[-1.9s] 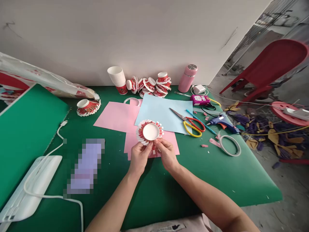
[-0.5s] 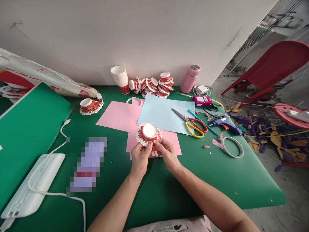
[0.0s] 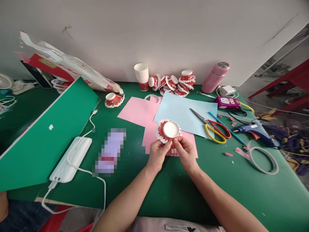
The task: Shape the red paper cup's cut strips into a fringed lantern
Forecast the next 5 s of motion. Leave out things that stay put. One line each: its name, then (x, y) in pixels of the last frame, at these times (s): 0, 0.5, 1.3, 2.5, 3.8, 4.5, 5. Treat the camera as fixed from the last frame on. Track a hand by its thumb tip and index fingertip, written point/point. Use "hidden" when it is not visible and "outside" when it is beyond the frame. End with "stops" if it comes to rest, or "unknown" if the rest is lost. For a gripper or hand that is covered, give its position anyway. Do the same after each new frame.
red fringed paper cup: (169, 132) (170, 133) (167, 132) (164, 132) stops
left hand: (172, 141)/(173, 140) (172, 141)/(174, 141) (171, 140)/(172, 140) (169, 138)/(169, 133) (167, 137)/(165, 135) (170, 139)/(170, 136) (170, 140)/(170, 138)
right hand: (174, 139)/(173, 143) (174, 141)/(173, 144) (172, 142)/(170, 142) (171, 142)/(173, 142) (169, 147)/(165, 145) (172, 145)/(169, 145) (171, 142)/(171, 145)

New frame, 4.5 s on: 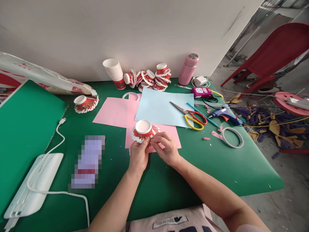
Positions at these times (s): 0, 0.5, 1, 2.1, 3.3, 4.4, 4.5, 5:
red fringed paper cup: (144, 131) (144, 132) (144, 131) (151, 128) (146, 129) (139, 129) (141, 130) (149, 132)
left hand: (151, 136)/(150, 133) (150, 137)/(150, 135) (151, 137)/(150, 133) (156, 139)/(155, 135) (152, 137)/(151, 135) (143, 133)/(143, 127) (145, 133)/(145, 128) (154, 139)/(155, 134)
right hand: (153, 142)/(150, 142) (152, 139)/(153, 141) (151, 138)/(156, 139) (155, 135)/(158, 139) (157, 134)/(157, 138) (154, 141)/(149, 138) (154, 141)/(148, 140) (161, 132)/(161, 133)

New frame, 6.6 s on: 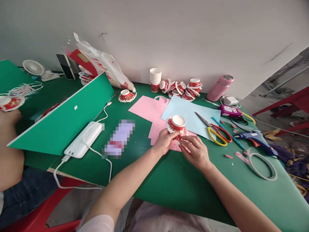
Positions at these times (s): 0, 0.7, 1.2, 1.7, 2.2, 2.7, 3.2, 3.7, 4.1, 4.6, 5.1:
red fringed paper cup: (177, 126) (177, 123) (177, 122) (177, 122) (179, 122) (179, 123) (184, 121) (183, 123) stops
left hand: (180, 132)/(180, 129) (179, 130)/(179, 129) (179, 127)/(180, 129) (178, 127)/(180, 128) (179, 128)/(180, 129) (180, 128)/(180, 127) (188, 127)/(186, 124) (186, 129)/(185, 127) (187, 128)/(186, 125) (188, 129)/(187, 127) (187, 129)/(187, 129)
right hand: (181, 145)/(178, 143) (190, 139)/(191, 136) (193, 139)/(194, 135) (193, 138)/(194, 135) (187, 139)/(187, 136) (190, 136)/(190, 133) (195, 132)/(193, 131) (187, 135)/(184, 133) stops

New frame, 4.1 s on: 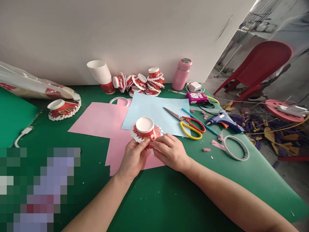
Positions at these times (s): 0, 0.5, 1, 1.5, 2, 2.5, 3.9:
red fringed paper cup: (145, 130) (147, 130) (147, 131) (147, 132) (146, 133) (145, 134) (153, 128)
left hand: (151, 137)/(151, 133) (152, 139)/(152, 135) (152, 139)/(153, 137) (153, 141)/(154, 138) (152, 141)/(154, 138) (153, 141)/(155, 138) (158, 146)/(158, 144)
right hand: (155, 146)/(150, 144) (157, 146)/(150, 145) (156, 148)/(151, 146) (155, 148)/(152, 150) (156, 141)/(157, 147) (154, 140)/(158, 146) (159, 137)/(161, 144)

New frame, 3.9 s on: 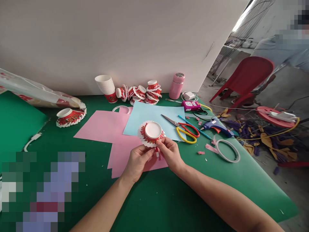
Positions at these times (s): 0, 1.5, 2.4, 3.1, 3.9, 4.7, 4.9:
red fringed paper cup: (152, 133) (150, 136) (142, 135) (145, 136) (148, 139) (142, 136) (140, 135)
left hand: (156, 149)/(156, 147) (155, 147)/(155, 147) (148, 142)/(147, 138) (149, 143)/(150, 139) (154, 149)/(155, 143) (147, 143)/(149, 138) (147, 141)/(147, 138)
right hand: (156, 140)/(159, 148) (155, 143)/(157, 150) (159, 145)/(157, 144) (157, 149)/(151, 148) (158, 141)/(158, 143) (154, 152)/(148, 152) (154, 154)/(147, 151)

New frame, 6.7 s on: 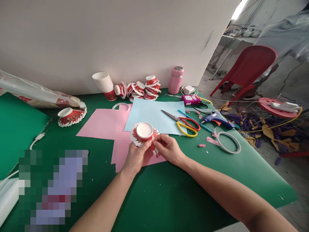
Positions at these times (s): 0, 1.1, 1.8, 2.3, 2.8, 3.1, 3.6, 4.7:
red fringed paper cup: (144, 134) (141, 134) (144, 135) (145, 136) (146, 135) (146, 135) (148, 136) (151, 130)
left hand: (153, 139)/(153, 133) (149, 138)/(148, 136) (152, 140)/(152, 135) (155, 143)/(153, 133) (154, 142)/(155, 136) (155, 142)/(156, 133) (157, 143)/(157, 133) (157, 143)/(157, 139)
right hand: (152, 142)/(153, 145) (151, 146)/(150, 147) (154, 140)/(155, 143) (152, 139)/(157, 142) (153, 139)/(158, 146) (154, 139)/(157, 146) (155, 139)/(158, 146) (156, 137)/(160, 145)

